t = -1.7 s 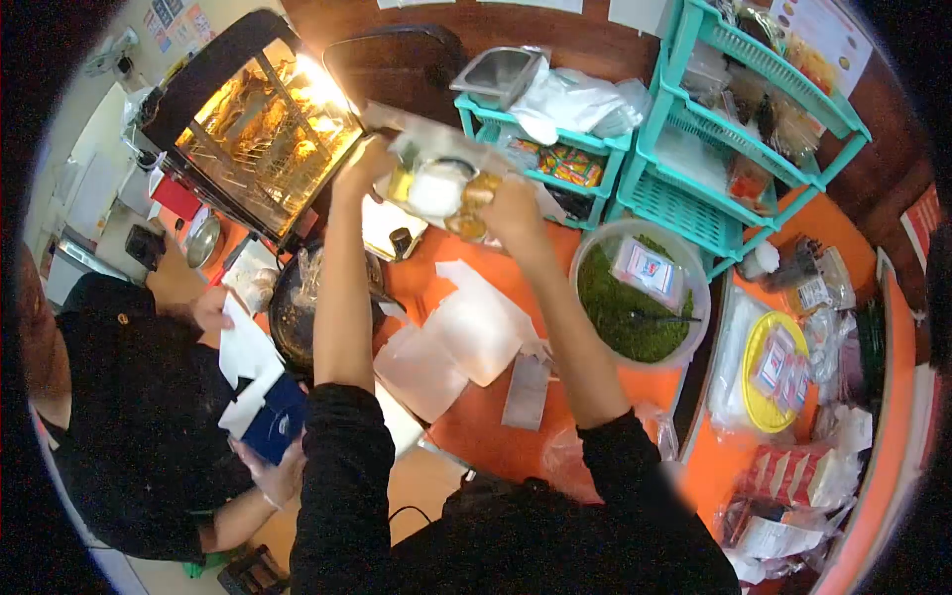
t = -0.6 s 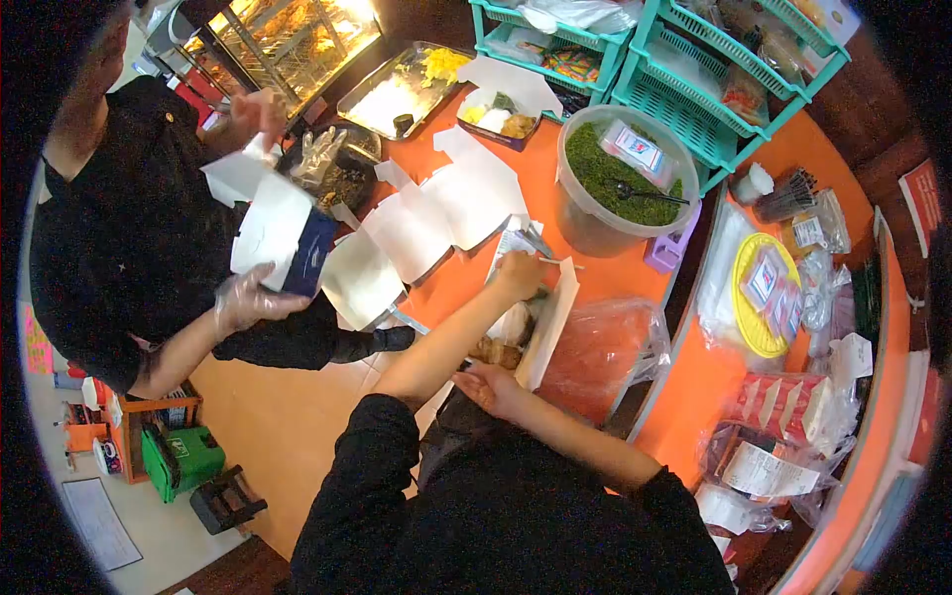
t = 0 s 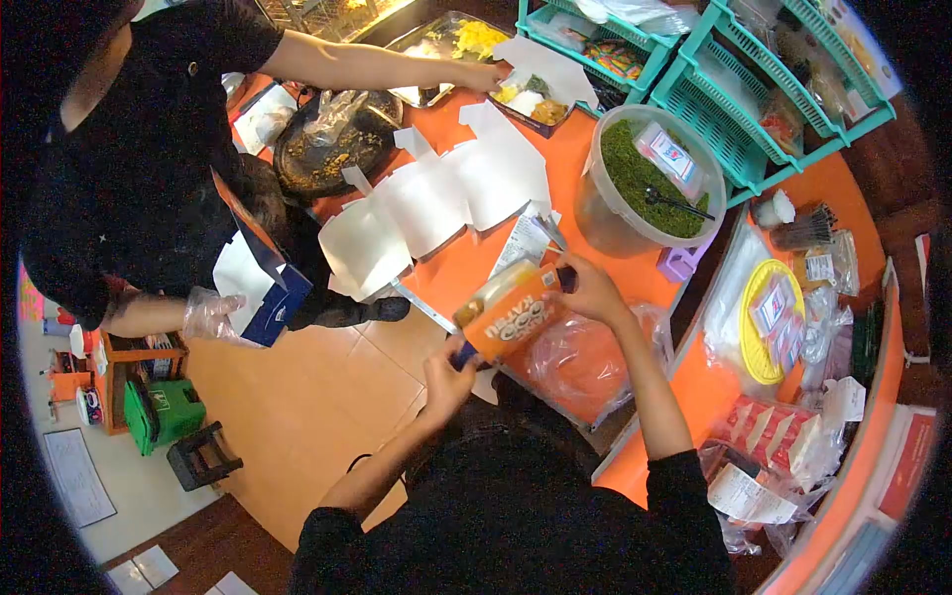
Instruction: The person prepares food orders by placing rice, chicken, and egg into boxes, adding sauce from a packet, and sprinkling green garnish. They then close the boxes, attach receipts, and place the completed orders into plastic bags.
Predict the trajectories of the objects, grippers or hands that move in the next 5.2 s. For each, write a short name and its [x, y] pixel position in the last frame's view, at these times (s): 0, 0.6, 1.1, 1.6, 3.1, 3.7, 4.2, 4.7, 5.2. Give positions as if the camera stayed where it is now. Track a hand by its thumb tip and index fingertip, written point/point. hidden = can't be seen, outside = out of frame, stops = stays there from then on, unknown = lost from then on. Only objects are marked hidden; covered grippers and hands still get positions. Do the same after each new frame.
orange Mang Katsu meal box: [509, 314] [499, 304] [498, 303] [502, 303] [499, 303] [576, 325] [627, 344] [588, 332] [595, 336]
clear plastic bag: [588, 361] [588, 361] [588, 361] [588, 361] [588, 361] [621, 363] [590, 369] [581, 340] [591, 343]
left hand: [479, 359]/[474, 349] [465, 324]/[461, 331] [459, 317]/[448, 300] [460, 289]/[458, 287] [512, 340]/[496, 280] [568, 363]/[575, 292] [562, 365]/[557, 333] [540, 340]/[561, 309] [566, 366]/[572, 295]
right hand: [554, 308]/[550, 279] [546, 297]/[547, 298] [555, 281]/[556, 271] [528, 264]/[530, 261] [577, 300]/[580, 305] [611, 341]/[616, 306] [662, 325]/[657, 307] [601, 333]/[632, 290] [633, 338]/[632, 330]

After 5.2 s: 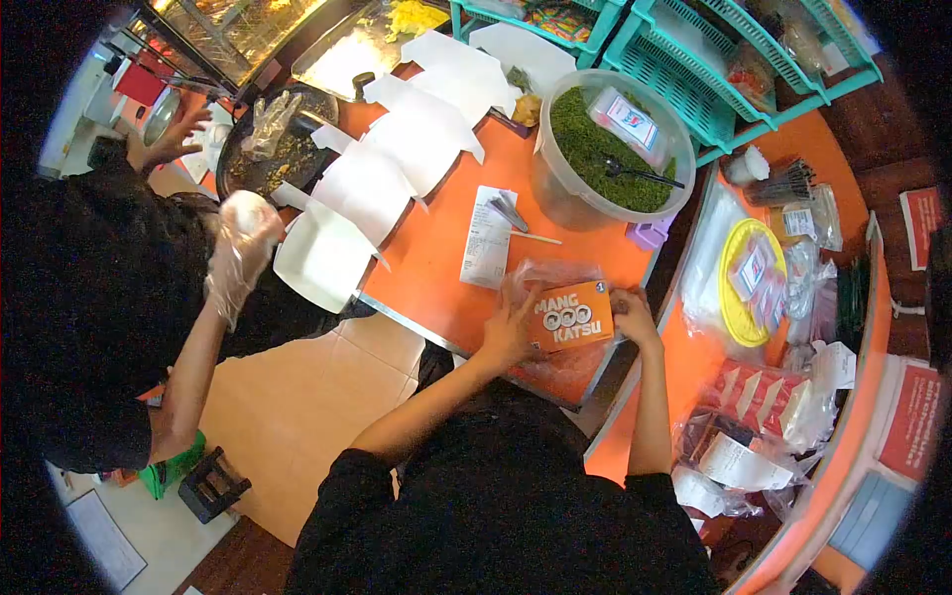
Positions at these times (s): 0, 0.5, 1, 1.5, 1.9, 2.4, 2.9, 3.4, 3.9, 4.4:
orange Mang Katsu meal box: [521, 86] [521, 86] [521, 87] [517, 81] [515, 66] [497, 8] [476, 170] [430, 316] [430, 308] [425, 304]
left hand: [541, 354]/[538, 281] [543, 335]/[558, 289] [530, 119]/[493, 126] [531, 116]/[512, 120] [537, 87]/[539, 93] [538, 24]/[507, 37] [564, 231]/[512, 206] [473, 311]/[502, 304] [479, 312]/[466, 314] [473, 278]/[463, 284]
right hand: [608, 315]/[606, 306] [659, 330]/[654, 316] [546, 45]/[553, 27] [533, 49]/[517, 41] [540, 29]/[528, 23] outside [612, 71]/[595, 46] [433, 268]/[424, 263] [492, 299]/[505, 296] [496, 304]/[496, 302]

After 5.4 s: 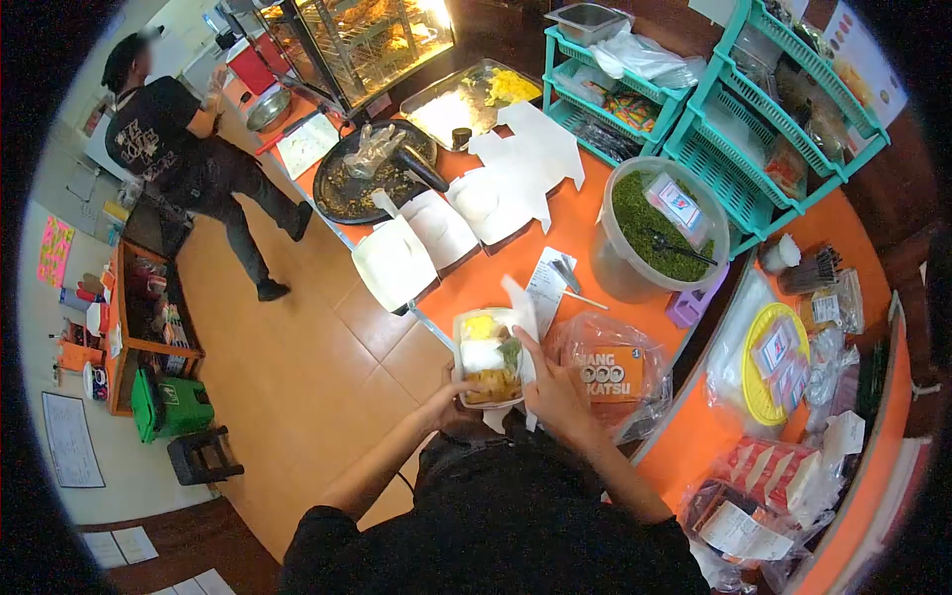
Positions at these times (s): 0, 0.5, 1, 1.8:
orange Mang Katsu meal box: [492, 357] [477, 331] stops
left hand: [479, 382]/[476, 370] [444, 368]/[432, 357] [444, 335]/[447, 340] [430, 342]/[432, 341]
right hand: [533, 379]/[524, 328] [509, 317]/[531, 300] [511, 326]/[521, 332] [516, 331]/[524, 319]

